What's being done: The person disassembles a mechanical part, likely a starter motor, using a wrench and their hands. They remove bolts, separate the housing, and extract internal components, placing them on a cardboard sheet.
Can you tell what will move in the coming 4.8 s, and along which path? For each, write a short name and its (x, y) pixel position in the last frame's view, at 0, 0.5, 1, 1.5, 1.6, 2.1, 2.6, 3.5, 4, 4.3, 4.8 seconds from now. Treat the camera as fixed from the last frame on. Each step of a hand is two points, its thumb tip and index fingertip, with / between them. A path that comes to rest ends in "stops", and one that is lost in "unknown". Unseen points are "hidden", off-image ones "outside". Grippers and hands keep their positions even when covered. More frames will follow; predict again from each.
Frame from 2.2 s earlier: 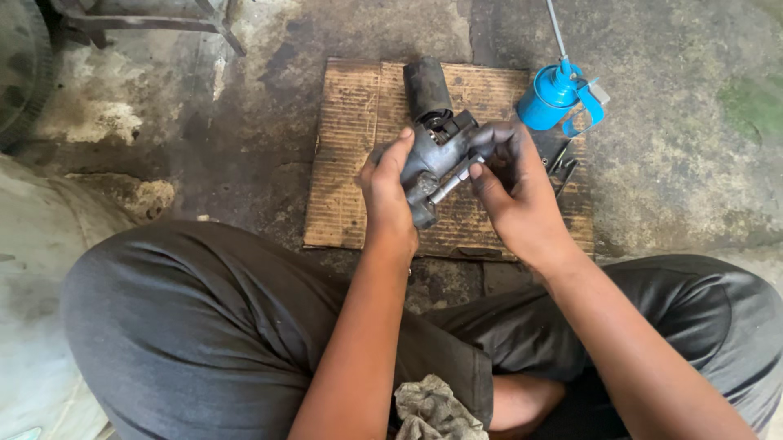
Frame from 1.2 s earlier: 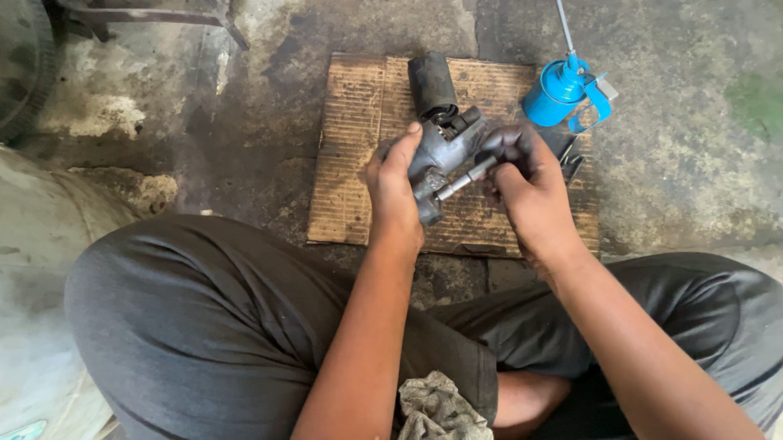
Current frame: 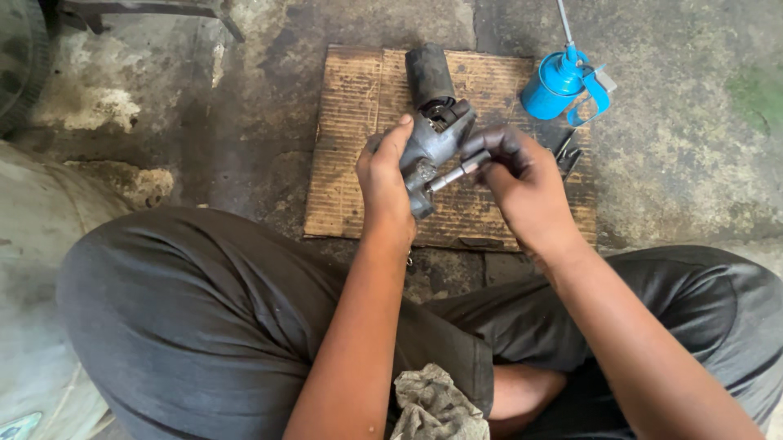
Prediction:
metal socket wrench: (459, 171) (455, 175) (456, 177) (460, 181) (460, 178) (454, 173) (461, 176) (459, 171) (472, 164) (515, 188) hidden
right hand: (478, 164)/(466, 152) (482, 156)/(479, 157) (481, 149)/(479, 150) (481, 156)/(476, 157) (490, 153)/(481, 154) (482, 149)/(478, 158) (481, 149)/(480, 159) (489, 149)/(481, 146) (497, 148)/(487, 150) (503, 136)/(494, 150) (433, 188)/(438, 190)

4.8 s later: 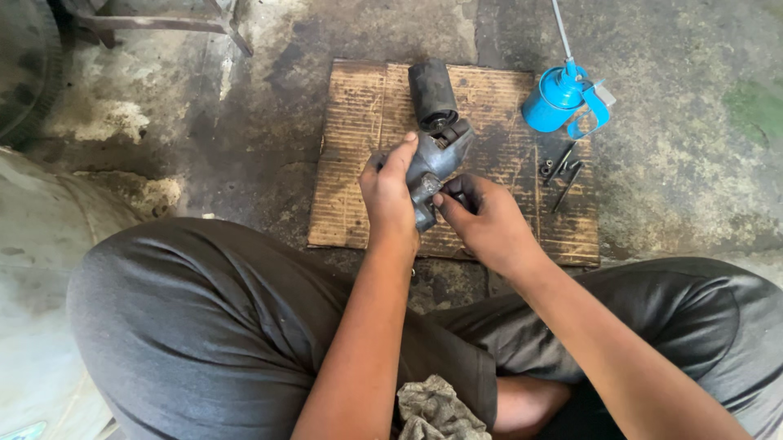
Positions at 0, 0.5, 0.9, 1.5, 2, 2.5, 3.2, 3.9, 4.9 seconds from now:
grey starter motor housing: (429, 166) (430, 171) (433, 168) (426, 170) (432, 142) (445, 146) (454, 143) (460, 148) (454, 152)
metal socket wrench: hidden hidden hidden hidden (485, 204) (489, 190) (489, 169) (492, 163) (486, 173)
small steel bolt: (436, 202) (595, 137) (567, 170) hidden hidden hidden hidden hidden hidden
left hand: (406, 137)/(412, 145) (405, 140)/(412, 149) (413, 140)/(417, 144) (402, 144)/(407, 144) (368, 102)/(422, 92) (410, 108)/(444, 104) (423, 109)/(446, 111) (430, 110)/(450, 114) (431, 106)/(453, 117)
right hand: (436, 199)/(441, 201) (607, 128)/(602, 134) (573, 164)/(583, 161) (560, 164)/(569, 160) (497, 214)/(486, 207) (486, 180)/(490, 176) (512, 160)/(516, 161) (510, 160)/(518, 148) (498, 176)/(504, 164)

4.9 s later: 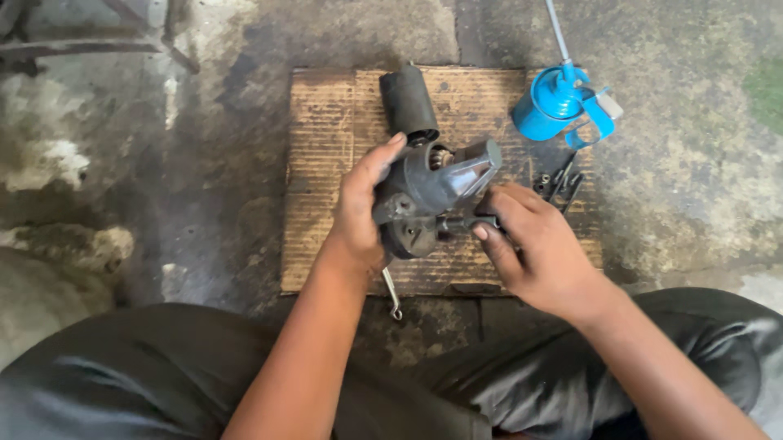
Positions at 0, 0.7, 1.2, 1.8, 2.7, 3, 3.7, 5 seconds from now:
metal socket wrench: (465, 224) (466, 217) (462, 219) (468, 205) (473, 207) (472, 211) (477, 207) (470, 206)
left hand: (390, 141)/(421, 149) (390, 140)/(431, 148) (397, 142)/(427, 147) (391, 144)/(423, 147) (400, 147)/(434, 154) (402, 146)/(436, 155) (391, 148)/(421, 144) (390, 141)/(427, 143)
right hand: (480, 227)/(487, 213) (482, 193)/(496, 228) (477, 197)/(498, 229) (490, 189)/(481, 197) (499, 183)/(482, 187) (493, 198)/(489, 187) (501, 195)/(495, 194) (493, 202)/(502, 193)

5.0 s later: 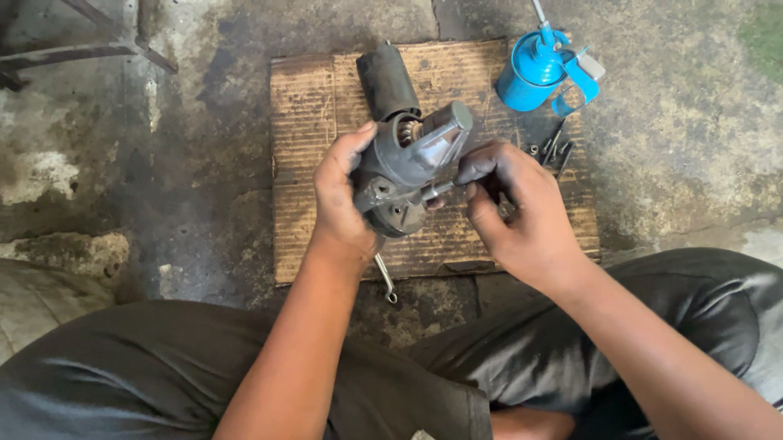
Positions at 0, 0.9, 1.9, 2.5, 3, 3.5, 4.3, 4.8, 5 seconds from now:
metal socket wrench: (443, 187) (453, 184) (454, 186) (451, 186) (439, 188) (454, 168) (425, 228) stops
left hand: (359, 128)/(398, 127) (365, 130)/(411, 132) (374, 133)/(411, 136) (371, 134)/(403, 138) (367, 133)/(400, 137) (365, 132)/(399, 131) (352, 136)/(387, 133) (377, 138)/(402, 142) (379, 139)/(405, 143)
right hand: (466, 180)/(474, 171) (474, 183)/(473, 154) (476, 181)/(470, 168) (478, 176)/(478, 157) (474, 180)/(465, 179) (473, 167)/(472, 164) (458, 183)/(454, 171) (433, 212)/(431, 185) (435, 215)/(439, 195)

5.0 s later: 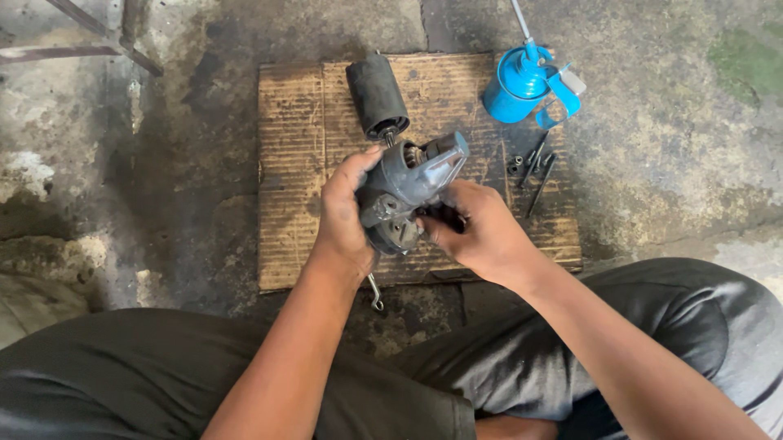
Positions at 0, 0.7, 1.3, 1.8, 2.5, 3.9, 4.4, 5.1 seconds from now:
grey starter motor housing: (405, 192) (399, 188) (391, 186) (391, 188) (390, 190) (378, 195) (448, 184) (447, 177)
small steel bolt: (420, 213) (416, 213) (453, 196) (476, 195) (471, 196) hidden hidden hidden
left hand: (368, 150)/(394, 155) (360, 147)/(389, 150) (347, 149)/(379, 151) (350, 154)/(383, 157) (351, 153)/(387, 155) (343, 162)/(366, 167) (432, 166)/(438, 167) (385, 154)/(405, 156)
right hand: (424, 228)/(428, 208) (430, 228)/(428, 208) (457, 199)/(456, 189) (488, 176)/(469, 171) (486, 180)/(460, 178) (510, 154)/(521, 136) (489, 142)/(474, 171) (502, 139)/(488, 163)

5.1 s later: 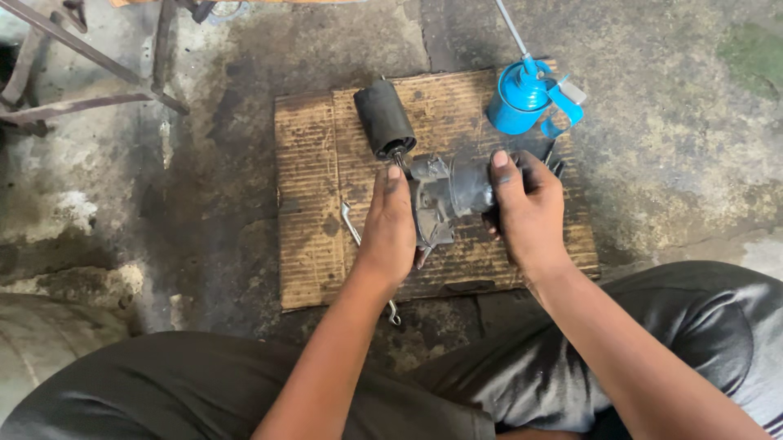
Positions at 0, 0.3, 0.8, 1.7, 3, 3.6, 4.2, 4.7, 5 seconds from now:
grey starter motor housing: (453, 193) (464, 178) (459, 186) (446, 206) (428, 236) (420, 230) (421, 224) (426, 219) (431, 232)
left hand: (392, 175)/(412, 175) (414, 176)/(415, 164) (393, 172)/(409, 170) (374, 172)/(444, 214) (394, 184)/(434, 231) (383, 192)/(418, 221) (382, 201)/(393, 222) (386, 199)/(398, 227) (398, 205)/(391, 230)
right hand: (502, 155)/(492, 178) (531, 136)/(503, 152) (524, 150)/(506, 166) (477, 207)/(465, 166) (460, 204)/(446, 213) (462, 214)/(456, 205) (455, 200)/(469, 214) (433, 227)/(444, 183) (425, 275)/(445, 208)

